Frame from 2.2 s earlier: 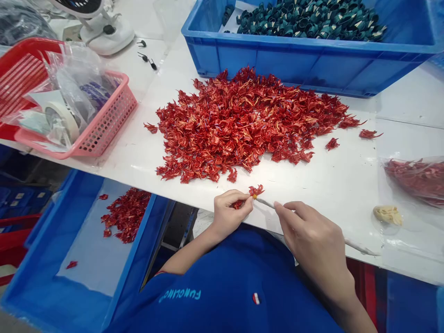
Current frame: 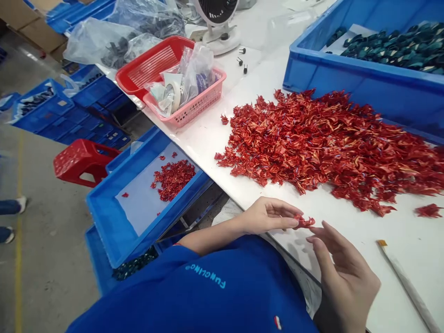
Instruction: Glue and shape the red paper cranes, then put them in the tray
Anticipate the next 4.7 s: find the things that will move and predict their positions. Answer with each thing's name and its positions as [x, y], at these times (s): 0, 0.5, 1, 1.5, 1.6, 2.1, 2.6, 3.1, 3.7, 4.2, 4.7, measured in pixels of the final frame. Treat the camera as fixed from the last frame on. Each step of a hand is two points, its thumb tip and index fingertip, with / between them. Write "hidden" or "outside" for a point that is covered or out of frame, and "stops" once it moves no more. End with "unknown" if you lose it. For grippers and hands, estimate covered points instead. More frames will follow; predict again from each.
white-handled glue brush: [409, 290] [409, 290] [409, 290] [409, 290] [409, 290] [409, 290] [422, 298] [443, 316] [407, 316] [385, 321] [390, 330]
red paper crane: [305, 222] [315, 233] [322, 237] [317, 236] [319, 241] [332, 248] [324, 224] [322, 221] [319, 222] [318, 224] [318, 227]
left hand: [308, 227]/[307, 218] [319, 233]/[320, 227] [327, 235]/[317, 233] [315, 238]/[301, 243] [314, 239]/[302, 245] [317, 246]/[324, 254] [328, 229]/[311, 228] [327, 225]/[310, 225] [323, 229]/[310, 228] [318, 232]/[308, 231] [316, 233]/[306, 233]
right hand: [312, 237]/[322, 224] [317, 237]/[325, 236] [325, 244]/[324, 243] [311, 243]/[320, 242] [311, 247]/[323, 247] [325, 254]/[364, 275] [395, 267]/[406, 266] outside [357, 253]/[356, 256] [328, 245]/[331, 260] [326, 246]/[328, 263]

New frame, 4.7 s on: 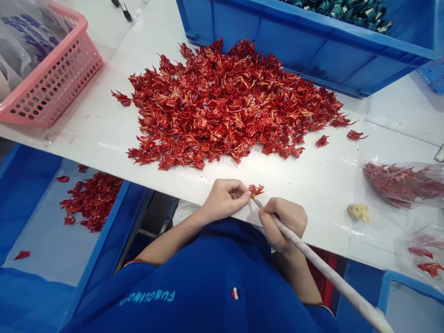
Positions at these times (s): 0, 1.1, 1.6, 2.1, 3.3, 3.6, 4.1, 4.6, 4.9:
white-handled glue brush: [307, 252] [308, 251] [309, 250] [321, 251] [306, 256] [313, 252] [316, 253] [331, 254] [335, 237]
left hand: [255, 195]/[249, 199] [253, 196]/[249, 200] [252, 197]/[248, 200] [252, 196]/[247, 200] [252, 199]/[252, 204] [253, 200]/[251, 207] [252, 200]/[248, 210] [254, 198]/[251, 203] [258, 193]/[248, 199]
right hand: [263, 205]/[265, 220] [264, 206]/[266, 220] [263, 205]/[267, 219] [264, 213]/[271, 227] [265, 208]/[268, 222] [268, 208]/[272, 222] [268, 209]/[272, 221] [283, 208]/[288, 218] [306, 202]/[321, 197]

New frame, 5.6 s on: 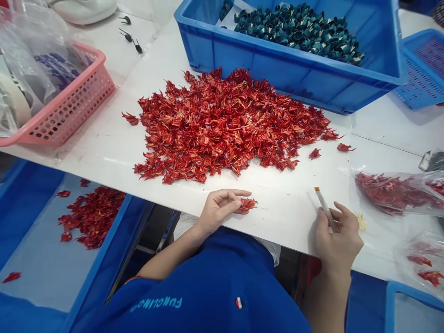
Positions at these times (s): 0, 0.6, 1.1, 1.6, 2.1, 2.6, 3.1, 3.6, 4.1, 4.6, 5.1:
red paper crane: [246, 204] [221, 195] [226, 200] [231, 204] [230, 206] [229, 208] [218, 204] [207, 201] [202, 195] [215, 200] [217, 203]
red paper crane: hidden [281, 165] [278, 188] [261, 200] [259, 204] [256, 202] [254, 206] [230, 190] [222, 197] hidden hidden
red paper crane: hidden hidden hidden hidden hidden hidden hidden hidden [237, 176] [241, 191] [246, 201]
left hand: [247, 200]/[238, 208] [226, 203]/[234, 192] [251, 200]/[248, 201] [257, 201]/[253, 209] [257, 202]/[249, 211] [255, 205]/[247, 211] [247, 208]/[250, 215] [228, 194]/[224, 198] [223, 192]/[220, 189] [239, 197]/[240, 192] [240, 197]/[240, 206]
right hand: [322, 213]/[329, 204] [277, 168]/[282, 160] [278, 196]/[282, 195] [256, 210]/[255, 213] [260, 210]/[262, 207] [255, 211]/[257, 208] [252, 211]/[268, 210] [241, 183]/[249, 177] [242, 179]/[240, 177] [242, 199]/[245, 188] [245, 205]/[251, 205]

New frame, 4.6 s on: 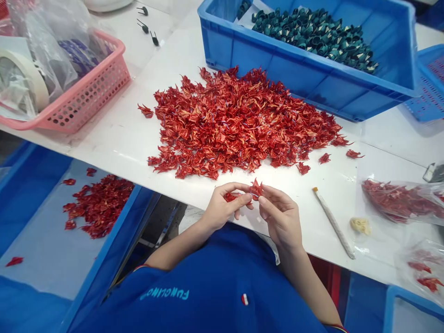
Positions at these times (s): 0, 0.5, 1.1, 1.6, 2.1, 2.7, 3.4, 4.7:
red paper crane: [230, 197] [233, 200] [233, 206] hidden hidden hidden hidden hidden
red paper crane: [256, 190] [261, 199] [258, 198] [251, 200] hidden hidden hidden hidden
red paper crane: hidden hidden hidden hidden [251, 157] [250, 174] [254, 194] [236, 189]
left hand: [256, 195]/[253, 191] [257, 195]/[254, 204] [253, 199]/[251, 207] [243, 204]/[246, 209] unknown
right hand: [258, 198]/[261, 187] [261, 203]/[266, 203] [257, 206]/[262, 206] [248, 207]/[269, 204] [251, 158]/[251, 154] [249, 177]/[255, 170] [254, 201]/[257, 199] [249, 168]/[256, 168]

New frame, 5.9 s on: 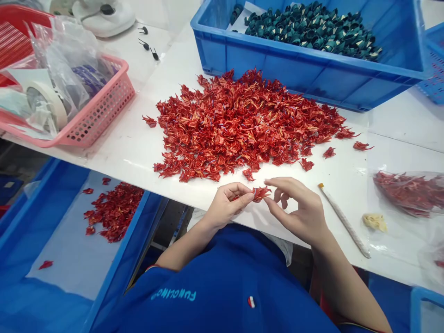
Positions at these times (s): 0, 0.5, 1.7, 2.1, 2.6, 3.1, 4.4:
white-handled glue brush: [344, 220] [344, 220] [343, 217] [351, 212] [345, 236] [323, 250] [326, 247]
red paper crane: [231, 198] [236, 201] [242, 201] stops
left hand: [259, 194]/[251, 199] [261, 197]/[252, 200] [264, 200]/[257, 202] [260, 195]/[255, 199] [262, 196]/[258, 200] [262, 198]/[261, 201] [266, 197]/[257, 202]
right hand: [267, 197]/[262, 188] [262, 198]/[264, 198] [327, 198]/[328, 196] [358, 201]/[366, 197] [299, 202]/[293, 206] [273, 203]/[273, 196] [280, 204]/[287, 207]

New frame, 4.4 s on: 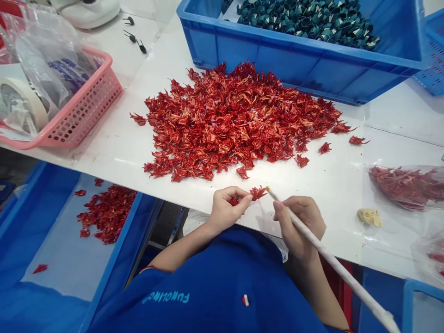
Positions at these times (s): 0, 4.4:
white-handled glue brush: [319, 247] [360, 233]
right hand: [273, 203]/[281, 206] [280, 236]/[267, 207]

